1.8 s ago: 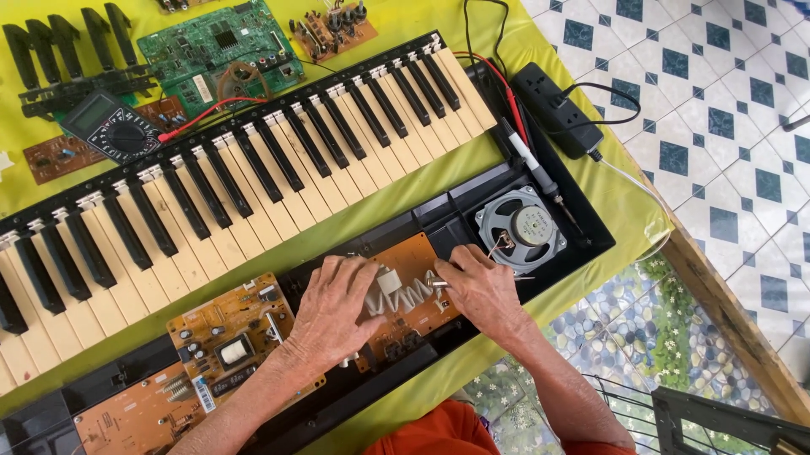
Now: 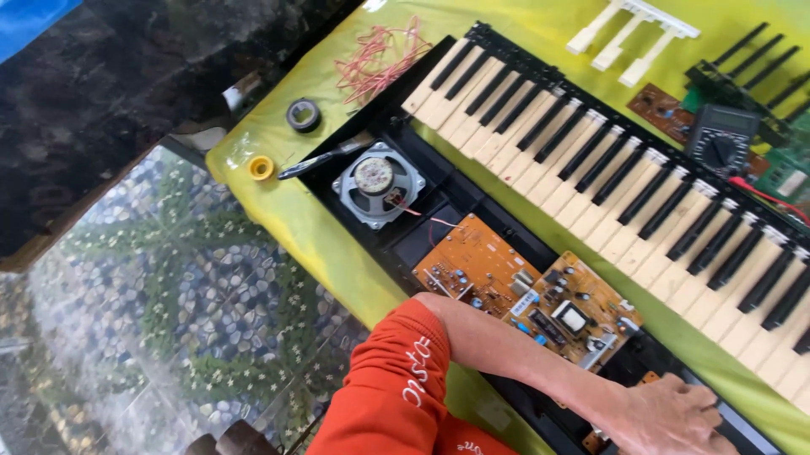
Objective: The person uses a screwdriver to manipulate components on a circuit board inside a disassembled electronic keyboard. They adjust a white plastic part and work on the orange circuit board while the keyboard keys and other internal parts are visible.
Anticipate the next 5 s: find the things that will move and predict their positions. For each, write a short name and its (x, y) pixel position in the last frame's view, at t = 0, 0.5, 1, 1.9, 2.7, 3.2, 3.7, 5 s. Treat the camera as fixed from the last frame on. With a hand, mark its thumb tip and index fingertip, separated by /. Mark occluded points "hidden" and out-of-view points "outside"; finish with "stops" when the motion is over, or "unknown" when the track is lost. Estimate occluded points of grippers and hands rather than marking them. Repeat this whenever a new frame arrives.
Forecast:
orange circuit board with folded white ribbon cable: (658, 427) (661, 453) outside outside outside outside outside outside
left hand: outside/(729, 445) outside/(691, 452) outside outside/(700, 443) outside outside outside outside

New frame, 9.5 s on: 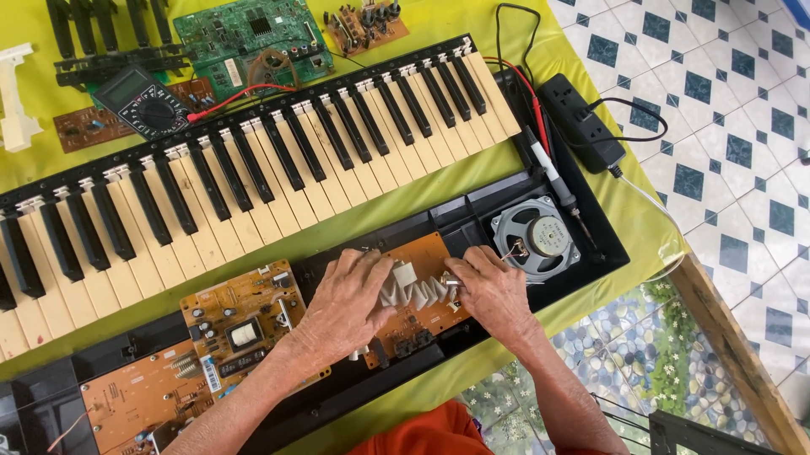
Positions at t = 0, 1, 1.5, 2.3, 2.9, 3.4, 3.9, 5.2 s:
small dark hand tool with metal tip: (452, 281) (452, 282) (455, 281) (453, 282) (449, 269) (348, 261) (357, 254) (407, 257)
left hand: (387, 314)/(389, 264) (390, 313)/(392, 262) (394, 323)/(391, 265) (389, 318)/(392, 264) (360, 315)/(356, 252) (277, 283)/(280, 269) (261, 285)/(264, 277) (377, 225)/(388, 240)
right hand: (462, 280)/(453, 271) (464, 281)/(453, 267) (466, 274)/(456, 264) (459, 279)/(451, 269) (435, 252)/(433, 251) (361, 249)/(365, 255) (371, 240)/(374, 244) (390, 231)/(395, 230)

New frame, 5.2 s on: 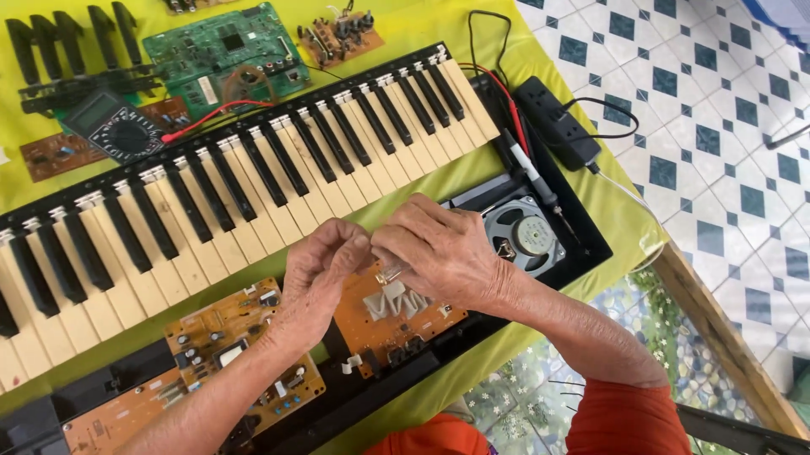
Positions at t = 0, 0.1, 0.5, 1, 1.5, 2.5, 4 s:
small dark hand tool with metal tip: (392, 272) (400, 274) (435, 245) (422, 237) (419, 238) (415, 232) (434, 223)
left hand: (361, 241)/(373, 255) (376, 228)/(391, 245) (397, 238)/(405, 245) (351, 295)/(352, 265) (356, 283)/(360, 272) (379, 266)/(384, 263) (390, 259)/(391, 259)
right hand: (374, 246)/(379, 245) (382, 254)/(386, 241) (427, 226)/(439, 231) (433, 248)/(433, 232) (430, 241)/(432, 232) (432, 240)/(432, 230) (429, 238)/(441, 231)

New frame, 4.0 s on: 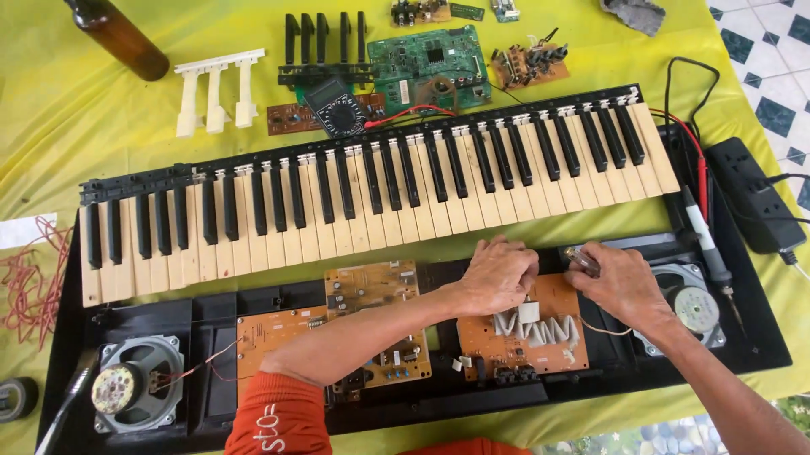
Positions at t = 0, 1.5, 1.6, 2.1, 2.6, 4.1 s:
right hand: (573, 274)/(588, 272) (578, 275)/(576, 278) (571, 276)/(573, 277) (568, 273)/(570, 274) (571, 276)/(576, 276) (573, 276)/(580, 285)

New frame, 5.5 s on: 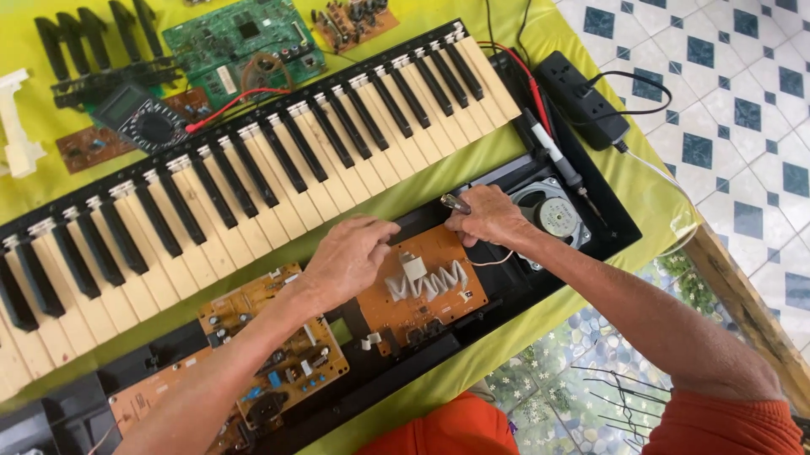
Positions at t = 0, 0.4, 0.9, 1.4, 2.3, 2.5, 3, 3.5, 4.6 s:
orange circuit board with folded white ribbon cable: (419, 286) (416, 287) (415, 287) (425, 291) (428, 304) (429, 304) (421, 305) (431, 311) (420, 296)
small dark hand tool with metal tip: (456, 203) (457, 203) (457, 202) (463, 199) (469, 214) (470, 214) (458, 208) (465, 214) (457, 204)
left hand: (384, 247)/(395, 241) (354, 334)/(352, 306) (356, 334)/(361, 307) (354, 327)/(361, 299) (374, 321)/(383, 307) (378, 324)/(385, 314) (371, 327)/(377, 316) (381, 331)/(386, 327) (367, 314)/(371, 313)

